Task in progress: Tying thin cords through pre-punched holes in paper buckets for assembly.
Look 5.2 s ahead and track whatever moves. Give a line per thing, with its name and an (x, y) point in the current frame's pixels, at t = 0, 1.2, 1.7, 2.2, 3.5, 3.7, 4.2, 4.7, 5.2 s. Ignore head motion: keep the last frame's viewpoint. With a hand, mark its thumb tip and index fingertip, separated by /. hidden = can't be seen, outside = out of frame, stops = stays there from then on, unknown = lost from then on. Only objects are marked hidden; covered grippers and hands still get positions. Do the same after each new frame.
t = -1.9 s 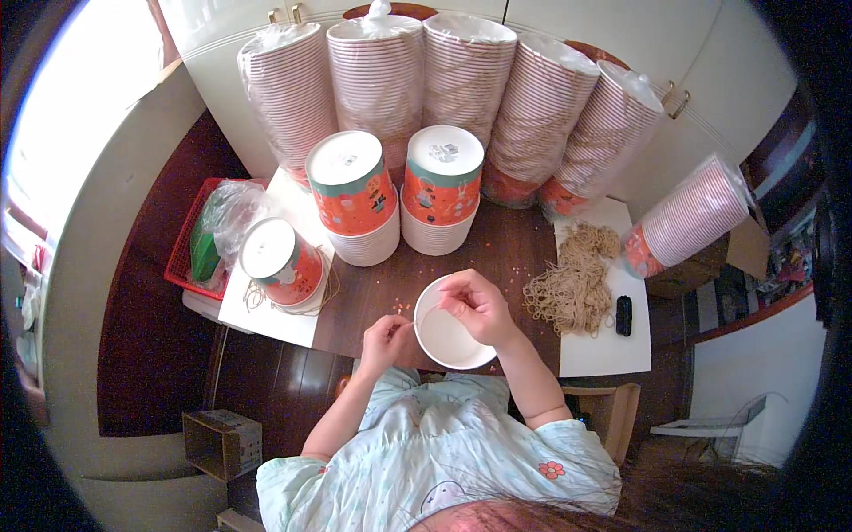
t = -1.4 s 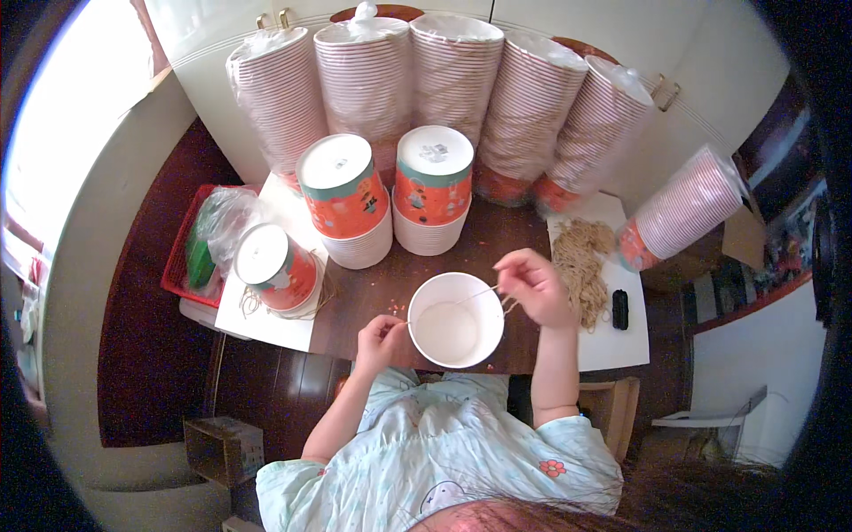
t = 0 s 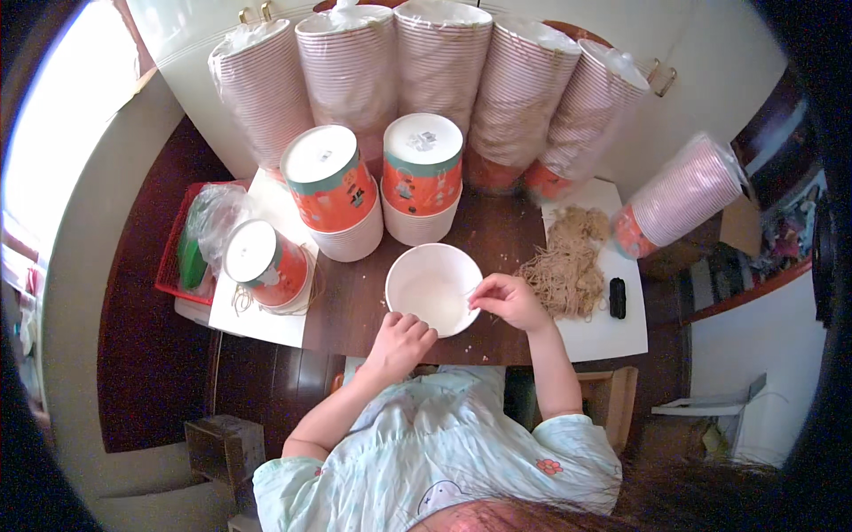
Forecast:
orange paper bucket with white inside: (434, 290) (446, 311) (446, 311) (445, 310) (443, 308) (443, 308) (445, 298) (452, 285) (451, 282)
thin tan twine cord: (463, 293) (431, 302) (430, 301) (430, 300) (427, 300) (428, 299) (432, 297) (452, 288) (456, 286)
left hand: (426, 344)/(427, 338) (424, 369)/(428, 363) (424, 368)/(428, 362) (423, 368)/(427, 361) (423, 366)/(426, 361) (423, 366)/(426, 361) (416, 353)/(422, 344) (424, 335)/(417, 327) (423, 345)/(421, 341)
right hand: (475, 302)/(473, 297) (456, 344)/(449, 339) (457, 345)/(451, 341) (454, 347)/(447, 343) (453, 345)/(443, 341) (453, 345)/(443, 341) (455, 343)/(449, 337) (441, 332)/(437, 321) (435, 325)/(420, 300)

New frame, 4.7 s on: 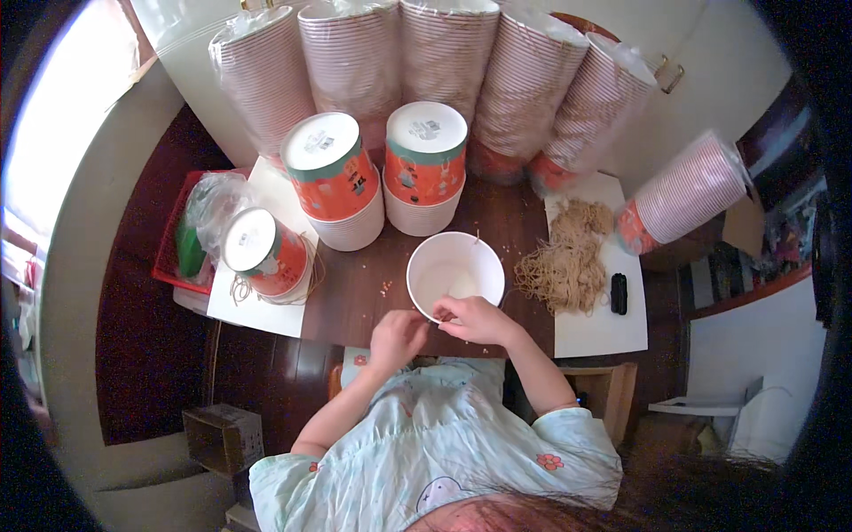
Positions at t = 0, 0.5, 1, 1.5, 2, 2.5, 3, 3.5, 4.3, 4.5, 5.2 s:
thin tan twine cord: (455, 279) (459, 278) (437, 294) (471, 264) (472, 261) (456, 266) (445, 270) (435, 292) (421, 304) stops
left hand: (425, 326)/(419, 318) (424, 337)/(423, 333) (410, 304)/(411, 300) (441, 303)/(440, 298) (442, 293)/(442, 284) (424, 290)/(426, 289) (427, 298)/(422, 281) (427, 293)/(416, 276) (413, 305)/(412, 300) (414, 305)/(414, 299) (421, 304)/(421, 297)
right hand: (443, 324)/(439, 313) (437, 317)/(423, 291) (435, 313)/(422, 287) (447, 295)/(432, 279) (445, 287)/(437, 264) (446, 315)/(442, 298) (425, 304)/(432, 277) (430, 304)/(431, 296) stops

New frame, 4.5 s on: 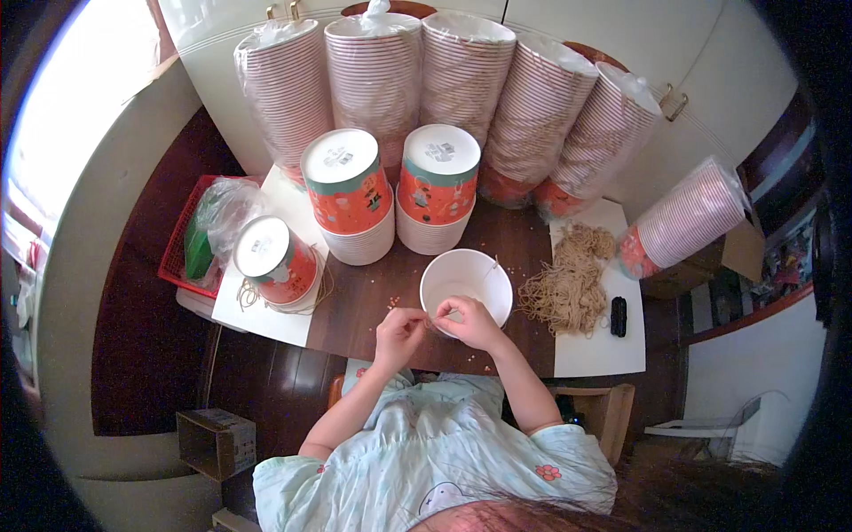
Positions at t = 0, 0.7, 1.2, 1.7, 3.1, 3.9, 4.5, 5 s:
thin tan twine cord: (430, 321) (431, 320) (433, 323) (431, 323) (432, 322) (434, 321) (434, 314) (439, 292)
right hand: (437, 321)/(441, 316) (438, 320)/(441, 316) (438, 327)/(440, 315) (436, 323)/(436, 318) (438, 323)/(438, 320) (440, 318)/(442, 315) (436, 316)/(437, 309) (461, 291)/(469, 276)

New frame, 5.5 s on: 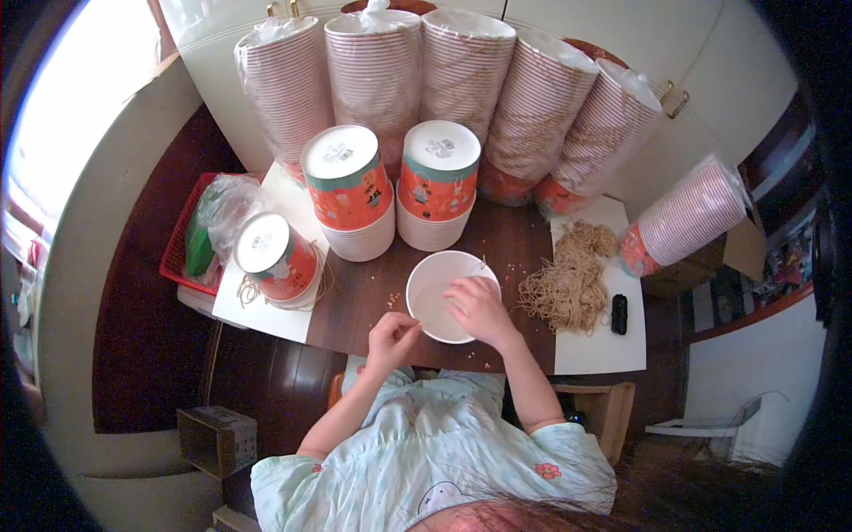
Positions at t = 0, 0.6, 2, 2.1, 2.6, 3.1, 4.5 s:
orange paper bucket with white inside: (453, 297) (453, 294) (443, 308) (404, 286) (236, 226) (262, 237) (277, 255)
thin tan twine cord: (429, 293) (420, 327) (415, 363) (404, 379) (269, 302) (284, 299) hidden
left hand: (417, 328)/(413, 323) (412, 330)/(411, 326) (399, 317)/(398, 322) (361, 320)/(360, 324) (229, 274)/(225, 276) (250, 278)/(247, 281) (274, 273)/(266, 270)
right hand: (448, 308)/(447, 298) (425, 328)/(429, 324) (425, 393)/(420, 379) (418, 403)/(412, 390) (300, 314)/(286, 302) (304, 302)/(291, 286) (323, 315)/(310, 299)

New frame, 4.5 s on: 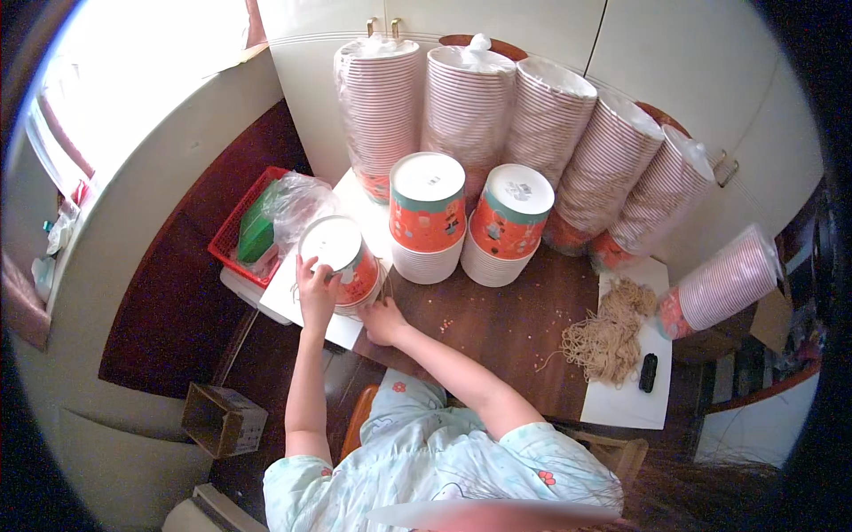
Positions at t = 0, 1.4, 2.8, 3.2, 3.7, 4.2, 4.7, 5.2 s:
orange paper bucket with white inside: (427, 202) (427, 202) (427, 202) (425, 202) (432, 176) (520, 204) (499, 288) (470, 329)
left hand: (335, 277)/(328, 272) (330, 315)/(328, 305) (400, 524)/(428, 519) outside/(429, 523) (409, 529)/(430, 515) (430, 328)/(424, 311) (437, 304)/(433, 274) (430, 298)/(428, 286)
right hand: (372, 327)/(362, 309) (381, 306)/(375, 293) (431, 273)/(434, 250) (431, 219)/(440, 196) (438, 188)/(461, 170) (583, 235)/(576, 215) (549, 306)/(535, 290) (537, 327)/(512, 319)

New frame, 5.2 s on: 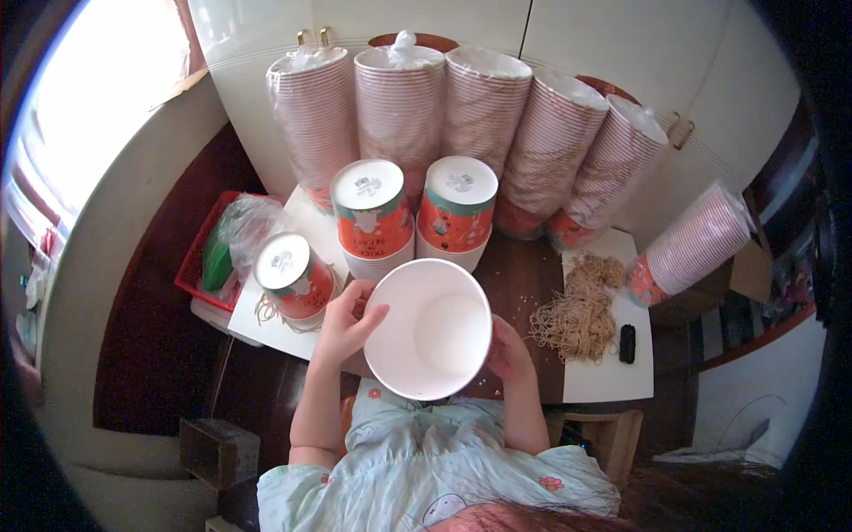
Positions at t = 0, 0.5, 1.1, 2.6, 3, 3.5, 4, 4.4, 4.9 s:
orange paper bucket with white inside: (429, 329) (419, 367) (425, 393) (452, 354) (456, 350) (468, 360) stops
thin tan twine cord: hidden hidden hidden (511, 348) (528, 306) (503, 336) stops
left hand: (380, 304)/(378, 292) (396, 320)/(388, 311) (408, 345)/(402, 335) (416, 335)/(409, 330) (418, 338)/(413, 328) (428, 353)/(425, 340) stops
right hand: (497, 317)/(472, 312) (475, 350)/(466, 339) (443, 348)/(430, 338) (518, 352)/(516, 346) (524, 314)/(527, 312) (441, 340)/(441, 337) (438, 337)/(440, 334) (436, 341)/(441, 338) (436, 344)/(440, 342)

